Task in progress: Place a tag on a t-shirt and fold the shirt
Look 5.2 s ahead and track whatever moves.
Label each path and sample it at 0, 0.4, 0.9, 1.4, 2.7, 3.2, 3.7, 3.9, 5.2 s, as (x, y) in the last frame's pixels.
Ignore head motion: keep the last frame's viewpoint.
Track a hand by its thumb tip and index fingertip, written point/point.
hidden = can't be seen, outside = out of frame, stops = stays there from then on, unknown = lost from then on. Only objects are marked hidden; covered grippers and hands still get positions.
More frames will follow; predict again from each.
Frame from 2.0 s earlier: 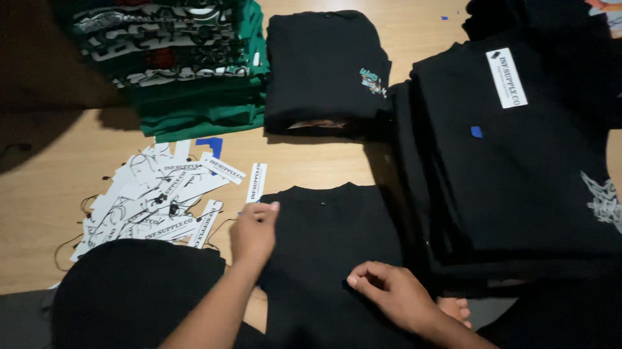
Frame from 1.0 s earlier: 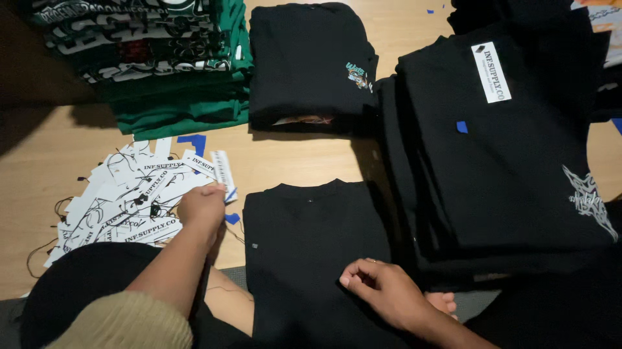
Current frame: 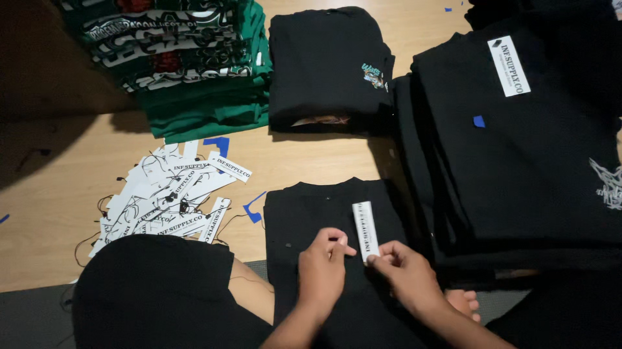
white brand hang tag: (365, 232) (352, 237) (355, 234) (353, 242) (355, 250) (286, 214) (276, 218) (280, 218) (279, 253)
left hand: (343, 237)/(345, 238) (363, 255)/(362, 256) (366, 255)/(361, 258) (370, 258)/(368, 258) (365, 250)/(360, 250) (289, 207)/(288, 209) (276, 202)/(283, 208) (283, 203)/(286, 210) (362, 254)/(360, 244)
right hand: (371, 258)/(373, 263) (368, 262)/(363, 266) (375, 255)/(364, 258) (376, 262)/(368, 262) (381, 255)/(378, 258) (386, 251)/(380, 256) (386, 248)/(380, 257) (390, 250)/(385, 260) (369, 248)/(364, 258)

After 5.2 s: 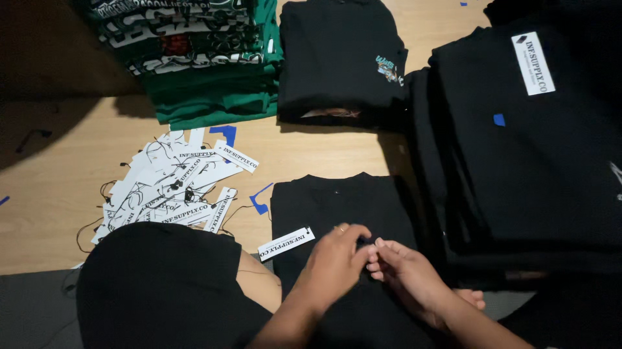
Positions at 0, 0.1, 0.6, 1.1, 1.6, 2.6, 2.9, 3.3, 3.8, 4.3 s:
white brand hang tag: (287, 243) (284, 243) (274, 243) (270, 245) (271, 246) (272, 243) stops
left hand: (371, 248)/(370, 238) (366, 241)/(366, 242) (334, 204)/(333, 204) (322, 187)/(321, 191) (324, 187)/(325, 188) (330, 188)/(330, 187) (333, 186)/(334, 185) (343, 184)/(339, 184) (335, 185)/(337, 182) (334, 183)/(337, 184)
right hand: (377, 243)/(371, 252) (374, 242)/(363, 248) (347, 211)/(345, 210) (334, 186)/(332, 185) (335, 186)/(337, 184) (338, 185)/(338, 184) (343, 184)/(344, 184) stops

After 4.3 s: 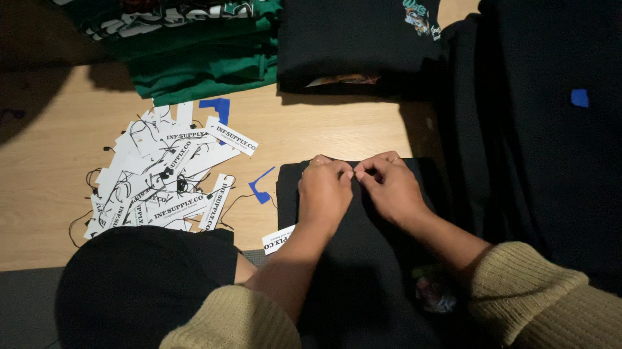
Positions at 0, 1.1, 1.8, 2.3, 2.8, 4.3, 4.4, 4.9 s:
white brand hang tag: (279, 239) (280, 239) (284, 237) (282, 238) (286, 231) (338, 206) stops
left hand: (346, 173)/(350, 173) (347, 176)/(349, 176) (349, 178)/(347, 178) (349, 178)/(347, 178) (343, 176)/(347, 178) (327, 218)/(332, 202) (333, 218)/(335, 201) (331, 222)/(335, 199)
right hand: (359, 175)/(359, 173) (359, 175)/(359, 175) (361, 175)/(360, 176) (361, 170)/(363, 178) (383, 172)/(375, 185) (354, 223)/(373, 210) (347, 223)/(376, 214) (361, 227)/(371, 215)

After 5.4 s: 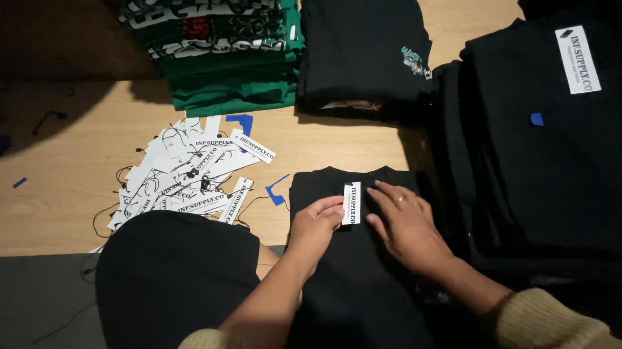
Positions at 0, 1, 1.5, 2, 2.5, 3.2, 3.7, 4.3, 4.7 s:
right hand: (371, 217)/(370, 192) (365, 233)/(360, 209) (366, 225)/(371, 206) (367, 223)/(370, 216) (362, 219)/(371, 209) (358, 217)/(371, 217) (357, 199)/(360, 206) (354, 220)/(362, 218) (357, 217)/(368, 214)

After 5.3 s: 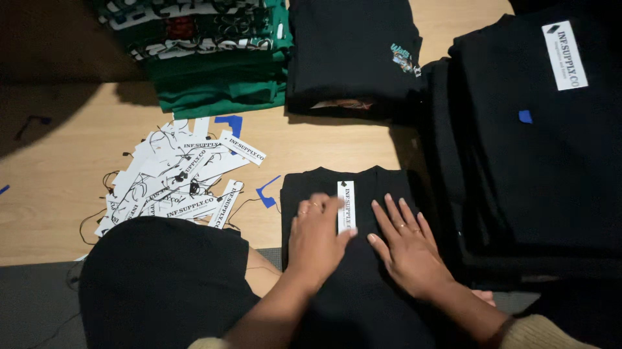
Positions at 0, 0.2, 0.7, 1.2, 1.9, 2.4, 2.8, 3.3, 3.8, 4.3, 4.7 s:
white brand hang tag: (346, 207) (347, 209) (347, 209) (343, 203) (311, 172) (427, 57) (558, 54) (564, 52) stops
black t-shirt with green and red logo: (357, 262) (357, 262) (355, 262) (360, 255) (337, 234) (466, 151) (575, 150) (566, 143) (559, 126) stops
folded black t-shirts with teal logo: (354, 51) (354, 51) (354, 51) (354, 51) (354, 51) (354, 51) (354, 51) (354, 51) (354, 51) (354, 51) (360, 37)
left hand: (351, 232)/(343, 205) (346, 213)/(336, 206) (308, 210)/(298, 217) (306, 203)/(293, 199) (271, 190)/(281, 166) (365, 66)/(377, 47) (503, 82)/(500, 57) (523, 109)/(494, 71) (360, 103)/(350, 137) (311, 55)/(311, 113) (324, 64)/(305, 94)
right hand: (372, 239)/(375, 202) (382, 238)/(392, 201) (404, 239)/(427, 211) (398, 224)/(413, 203) (385, 195)/(396, 135) (567, 69)/(555, 33) outside outside (575, 60)/(555, 39) (441, 57)/(428, 113) (443, 33)/(419, 101)

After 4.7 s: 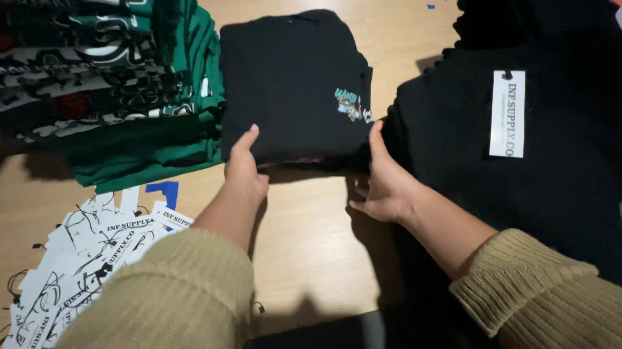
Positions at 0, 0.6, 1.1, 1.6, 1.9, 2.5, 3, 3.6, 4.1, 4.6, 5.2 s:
folded black t-shirts with teal logo: (295, 89) (287, 153) (286, 169) (288, 193) (288, 220) (281, 287) (284, 302) (284, 312) stops
white brand hang tag: (158, 301) (158, 301) (158, 301) (158, 301) (158, 301) (158, 301) (158, 301) (158, 301) (158, 301) (158, 301) (141, 279)
left hand: (257, 125)/(246, 151) (241, 194)/(213, 221) (214, 128)/(243, 165) (245, 189)/(238, 212) (233, 226)/(227, 250) (173, 252)/(226, 275) (233, 292)/(216, 315) (255, 271)/(251, 230) (160, 275)/(159, 268) (147, 285)/(142, 279) (136, 271)/(137, 263)
right hand: (372, 106)/(365, 161) (334, 136)/(349, 180) (326, 160)/(344, 196) (341, 196)/(345, 206) (347, 210)/(355, 219) (317, 211)/(346, 214) (359, 282)/(380, 273) (268, 267)/(266, 229) (264, 267)/(261, 233) stops

